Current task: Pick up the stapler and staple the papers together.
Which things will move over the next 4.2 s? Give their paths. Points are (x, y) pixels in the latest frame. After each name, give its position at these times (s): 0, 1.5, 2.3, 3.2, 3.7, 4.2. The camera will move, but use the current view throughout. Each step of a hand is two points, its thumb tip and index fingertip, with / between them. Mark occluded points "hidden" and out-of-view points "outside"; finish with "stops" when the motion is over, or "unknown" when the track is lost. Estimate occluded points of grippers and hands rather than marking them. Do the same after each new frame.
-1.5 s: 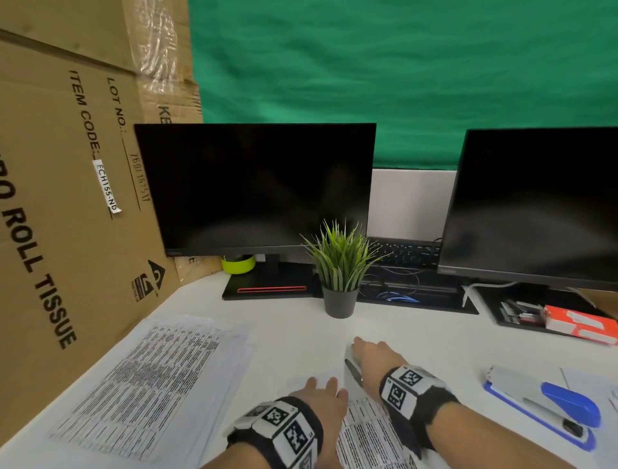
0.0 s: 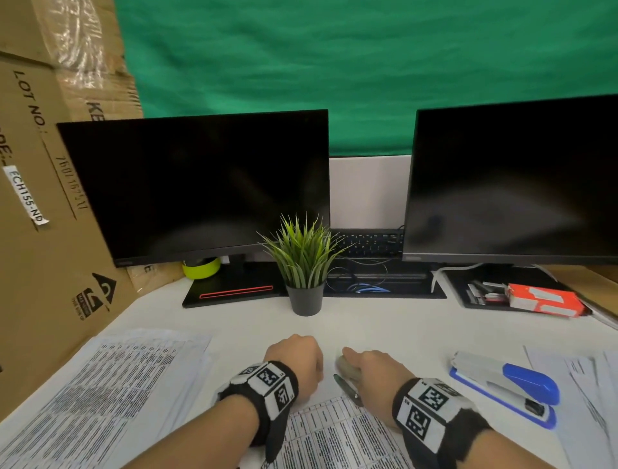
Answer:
grey-beige metal stapler: (348, 379) (345, 375) (349, 386) (364, 362) (343, 361) (383, 388)
left hand: (315, 370)/(316, 373) (15, 459)/outside outside/(335, 380) (329, 417)/(309, 378) (340, 399)/(307, 376) (333, 435)/(322, 377)
right hand: (354, 380)/(345, 370) (349, 374)/(344, 350) (355, 387)/(345, 371) (369, 357)/(359, 328) (343, 360)/(348, 347) (390, 383)/(379, 350)

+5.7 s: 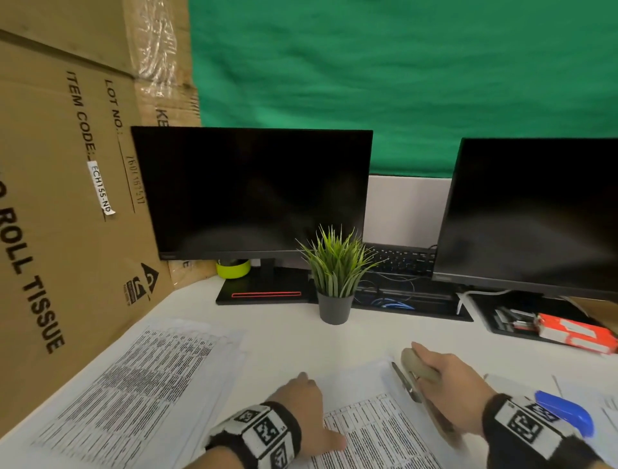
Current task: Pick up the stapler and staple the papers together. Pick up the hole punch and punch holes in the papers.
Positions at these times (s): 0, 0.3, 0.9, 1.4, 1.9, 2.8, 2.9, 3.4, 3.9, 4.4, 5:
blue and white stapler: (552, 406) (552, 406) (552, 406) (552, 406) (552, 406) (552, 406) (552, 406) (552, 406) (534, 422) (445, 422) (519, 348)
grey-beige metal stapler: (417, 382) (422, 389) (411, 400) (217, 430) outside (279, 467) (329, 465) (470, 445) (501, 404) stops
set of printed sheets: (372, 430) (372, 430) (372, 430) (372, 430) (372, 430) (372, 430) (372, 430) (372, 430) (372, 430) outside (422, 450)
left hand: (352, 438)/(313, 388) outside/(311, 383) (317, 384)/(307, 359) (200, 427)/(217, 421) (124, 435)/(129, 443) outside outside (44, 443)/(73, 439) (324, 449)/(310, 379) outside/(314, 405) (318, 273)/(320, 264)
right hand: (419, 375)/(405, 347) (419, 380)/(408, 340) (409, 409)/(395, 344) (227, 434)/(224, 352) outside/(136, 397) (288, 457)/(291, 378) (334, 455)/(332, 380) (458, 428)/(450, 410) (523, 411)/(527, 386) (426, 426)/(421, 410) (465, 349)/(447, 321)

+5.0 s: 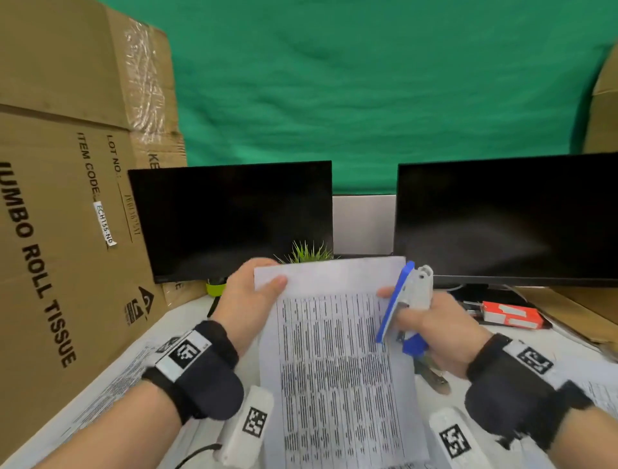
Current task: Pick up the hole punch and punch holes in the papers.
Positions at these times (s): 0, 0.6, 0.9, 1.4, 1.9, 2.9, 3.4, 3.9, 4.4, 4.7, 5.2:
blue and white stapler: (408, 308) (444, 227) (387, 190) (410, 235) outside (406, 348) (405, 338) (410, 184) (393, 203) (445, 234) (610, 358)
set of printed sheets: (336, 367) (348, 349) (366, 349) (342, 353) (608, 427) (607, 384) (607, 384) (607, 384) (607, 384) (607, 384) hidden
set of printed sheets: (324, 372) (324, 372) (324, 372) (324, 372) (324, 372) (333, 368) (330, 337) (366, 346) (389, 351) (385, 364) (542, 397)
left hand: (281, 274)/(282, 267) (300, 295)/(305, 281) (327, 293)/(336, 280) (291, 307)/(299, 292) (304, 400)/(281, 370) (297, 304)/(295, 283) (294, 314)/(290, 293) (330, 308)/(335, 285) (351, 324)/(357, 310) (335, 343)/(345, 335) (338, 352)/(327, 360)
right hand: (392, 321)/(378, 302) (411, 228)/(414, 237) (364, 180)/(367, 210) (399, 209)/(398, 230) (597, 295)/outside (383, 328)/(383, 337) (384, 318)/(388, 321) (381, 168)/(391, 186) (376, 177)/(381, 198) (434, 202)/(435, 229) (570, 319)/(588, 343)

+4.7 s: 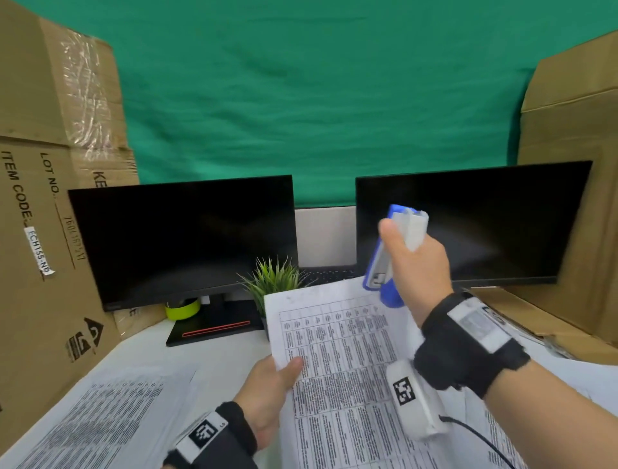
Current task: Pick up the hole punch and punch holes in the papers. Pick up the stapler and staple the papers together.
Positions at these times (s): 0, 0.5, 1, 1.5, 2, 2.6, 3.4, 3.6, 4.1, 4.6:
blue and white stapler: (396, 250) (550, 354) (392, 405) (385, 371) stops
grey-beige metal stapler: (386, 367) (386, 367) (386, 367) (398, 367) (410, 367) (450, 358) (312, 425) (297, 426) (280, 412) (267, 423)
set of printed sheets: (348, 382) (493, 401) (466, 384) stops
set of printed sheets: (97, 421) (97, 421) (86, 419) (108, 369) (236, 394) (268, 425) (287, 456) stops
left hand: (299, 364)/(310, 354) (303, 372)/(293, 382) (162, 434)/(144, 427) (114, 387)/(121, 394) (260, 378)/(263, 382) (362, 419)/(358, 384) outside/(290, 426) (247, 468)/(258, 422) outside/(257, 425) (245, 463)/(259, 422)
right hand: (384, 218)/(387, 244) (514, 320)/(531, 341) (361, 382)/(377, 371) (347, 341)/(355, 345) (399, 342)/(410, 352) (425, 329)/(428, 320) (315, 423)/(312, 414) (308, 425)/(301, 424) (290, 411)/(283, 398) (274, 422)/(274, 408)

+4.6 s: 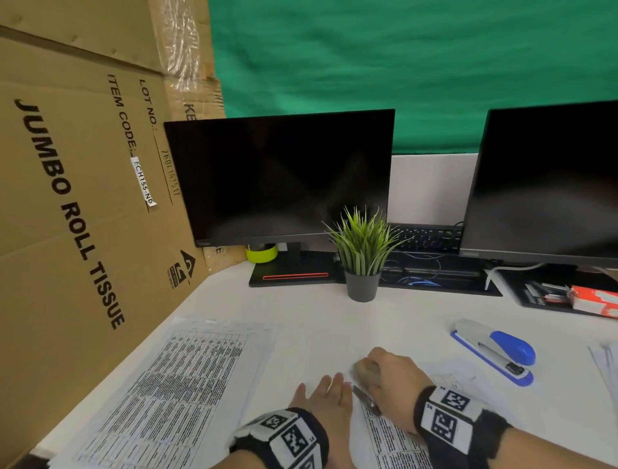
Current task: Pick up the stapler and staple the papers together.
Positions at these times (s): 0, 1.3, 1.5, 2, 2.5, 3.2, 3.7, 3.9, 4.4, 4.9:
grey-beige metal stapler: (366, 383) (364, 347) (391, 372) (380, 385) (365, 363) (385, 369) (411, 372) (403, 372) (402, 360) (387, 348)
left hand: (334, 413)/(345, 375) (345, 409)/(344, 380) (343, 401)/(343, 372) (354, 408)/(357, 372) (351, 407)/(354, 373) (361, 417)/(361, 376) (377, 401)/(349, 369) (382, 390)/(344, 368) stops
right hand: (369, 382)/(366, 367) (364, 341)/(368, 334) (393, 367)/(382, 356) (386, 382)/(380, 370) (365, 360)/(369, 345) (390, 368)/(385, 351) (418, 366)/(405, 352) (408, 373)/(398, 351) (408, 357)/(395, 333) (389, 348)/(391, 336)

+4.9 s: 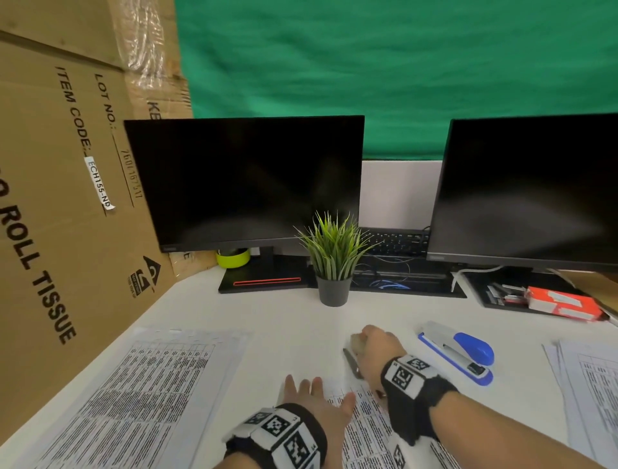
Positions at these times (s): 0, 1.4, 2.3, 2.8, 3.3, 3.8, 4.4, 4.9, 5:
grey-beige metal stapler: (355, 354) (401, 380) (404, 378) (381, 340) (418, 377) (406, 344) (398, 350) (423, 367) (420, 366)
left hand: (349, 400)/(312, 374) (346, 467)/(365, 393) (400, 394)/(344, 378) (388, 406)/(342, 380) (378, 416)/(391, 378) (382, 412)/(390, 385) (388, 408)/(388, 381) (393, 397)/(375, 379) (393, 396)/(376, 376)
right hand: (357, 354)/(360, 341) (409, 384)/(397, 372) (413, 380)/(398, 366) (388, 342)/(384, 323) (430, 377)/(421, 372) (411, 345)/(402, 326) (404, 349)/(392, 333) (428, 368)/(417, 353) (428, 371)/(414, 353)

